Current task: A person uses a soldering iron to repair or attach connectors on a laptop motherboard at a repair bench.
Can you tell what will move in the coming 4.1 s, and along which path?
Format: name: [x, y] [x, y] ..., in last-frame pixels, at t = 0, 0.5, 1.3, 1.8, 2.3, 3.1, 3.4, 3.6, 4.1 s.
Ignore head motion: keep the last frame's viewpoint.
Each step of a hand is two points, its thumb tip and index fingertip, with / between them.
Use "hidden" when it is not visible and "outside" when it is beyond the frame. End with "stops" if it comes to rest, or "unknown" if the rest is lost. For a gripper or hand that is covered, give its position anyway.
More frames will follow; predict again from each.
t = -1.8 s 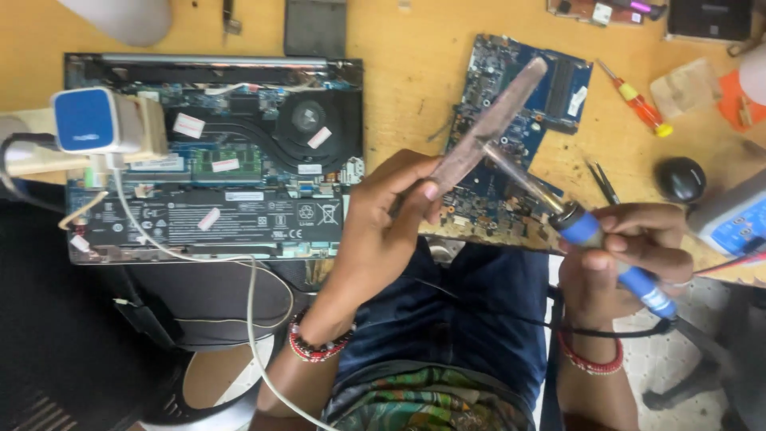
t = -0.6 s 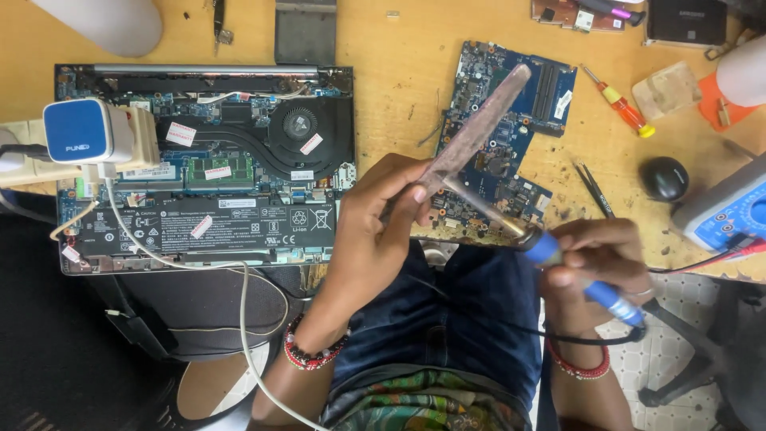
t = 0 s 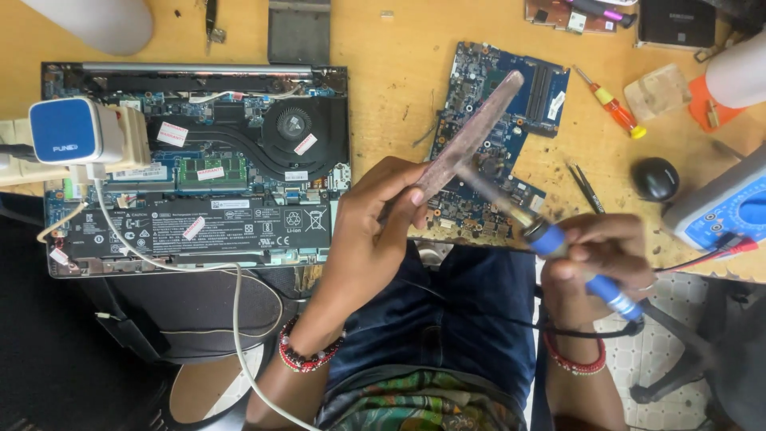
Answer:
flat metal file: [464, 140] [464, 137] [464, 132] [422, 118] [430, 110] [456, 145] stops
blue-handled soldering iron: [545, 238] [560, 232] [618, 210] [619, 202] [612, 177] [547, 232] [543, 235] [537, 240] [533, 248]
left hand: [418, 189]/[442, 169] [416, 188]/[440, 165] [413, 184]/[434, 158] [387, 166]/[395, 128] [395, 165]/[405, 128] [412, 183]/[434, 189] [412, 185]/[432, 195] stops
right hand: [562, 258]/[579, 257] [575, 257]/[589, 253] [649, 222]/[654, 229] [657, 187]/[627, 197] [638, 211]/[652, 199] [540, 256]/[565, 254] [534, 259]/[563, 264] [530, 264]/[561, 268] [535, 271]/[565, 267]

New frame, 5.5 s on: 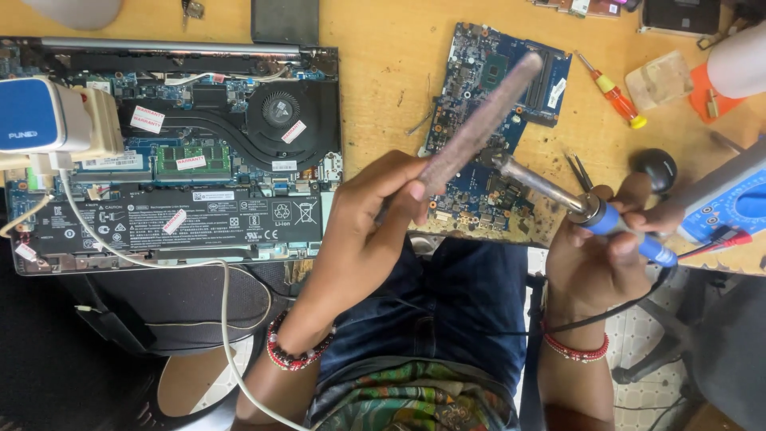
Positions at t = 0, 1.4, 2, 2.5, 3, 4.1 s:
flat metal file: [475, 128] [483, 143] [428, 132] [395, 124] [394, 109] [394, 109]
blue-handled soldering iron: [597, 217] [581, 198] [517, 239] [576, 185] [561, 207] [555, 207]
left hand: [420, 182]/[448, 174] [448, 229]/[465, 198] [406, 177]/[420, 183] [382, 154]/[382, 115] [442, 200]/[428, 168] [439, 224]/[422, 192]
right hand: [620, 238]/[639, 228] [616, 209]/[610, 200] [517, 259]/[544, 259] [597, 213]/[642, 195] [601, 231]/[657, 194] [596, 232]/[649, 195]

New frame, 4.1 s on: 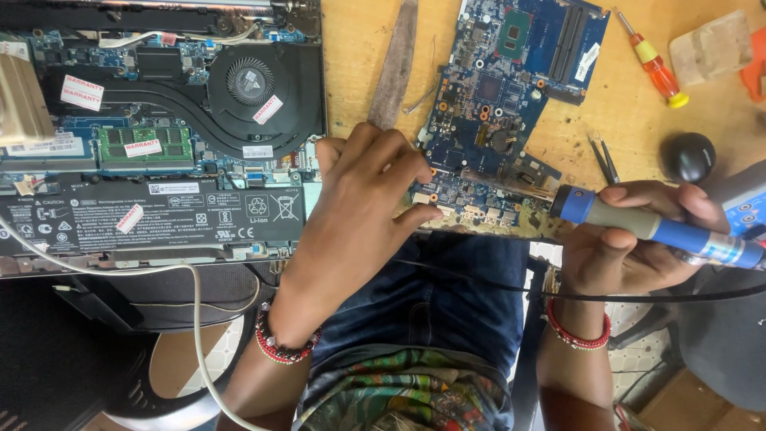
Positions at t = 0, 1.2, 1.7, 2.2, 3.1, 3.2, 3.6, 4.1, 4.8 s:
blue-handled soldering iron: [576, 205] [575, 207] [575, 209] [588, 207] [556, 188] [558, 187] [563, 188] [555, 187] [564, 188]
left hand: [442, 221]/[423, 186] [440, 220]/[424, 186] [441, 221]/[425, 187] [441, 222]/[425, 186] [423, 221]/[414, 189] [424, 220]/[412, 192] [419, 212]/[410, 195] stops
right hand: [622, 239]/[690, 197] [621, 243]/[684, 204] [623, 243]/[683, 205] [635, 241]/[693, 212] [598, 228]/[620, 207] [602, 228]/[623, 207] [607, 228]/[632, 206] [602, 221]/[621, 197] [613, 226]/[635, 201]

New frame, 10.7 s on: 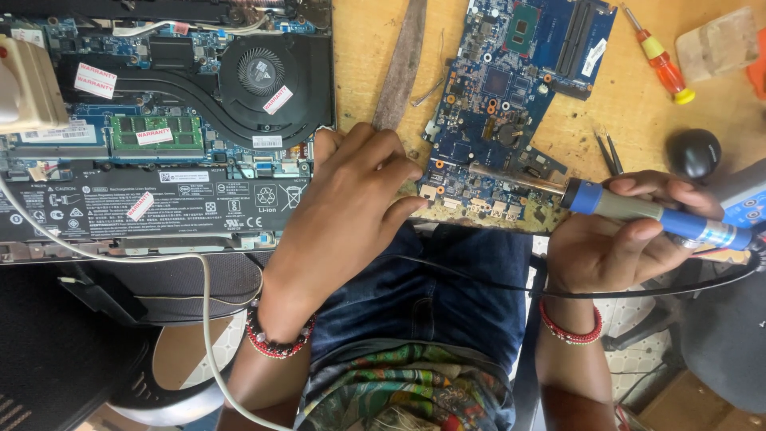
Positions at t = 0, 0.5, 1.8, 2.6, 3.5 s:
blue-handled soldering iron: [584, 196] [585, 194] [552, 172] [584, 174] [652, 167]
left hand: [425, 206]/[413, 187] [425, 206]/[413, 187] [425, 204]/[411, 188] [424, 205]/[412, 186] [397, 145]/[387, 126]
right hand: [651, 225]/[682, 201] [653, 225]/[683, 198] [607, 197]/[623, 176] [654, 191]/[649, 181] [718, 172]/[677, 171]

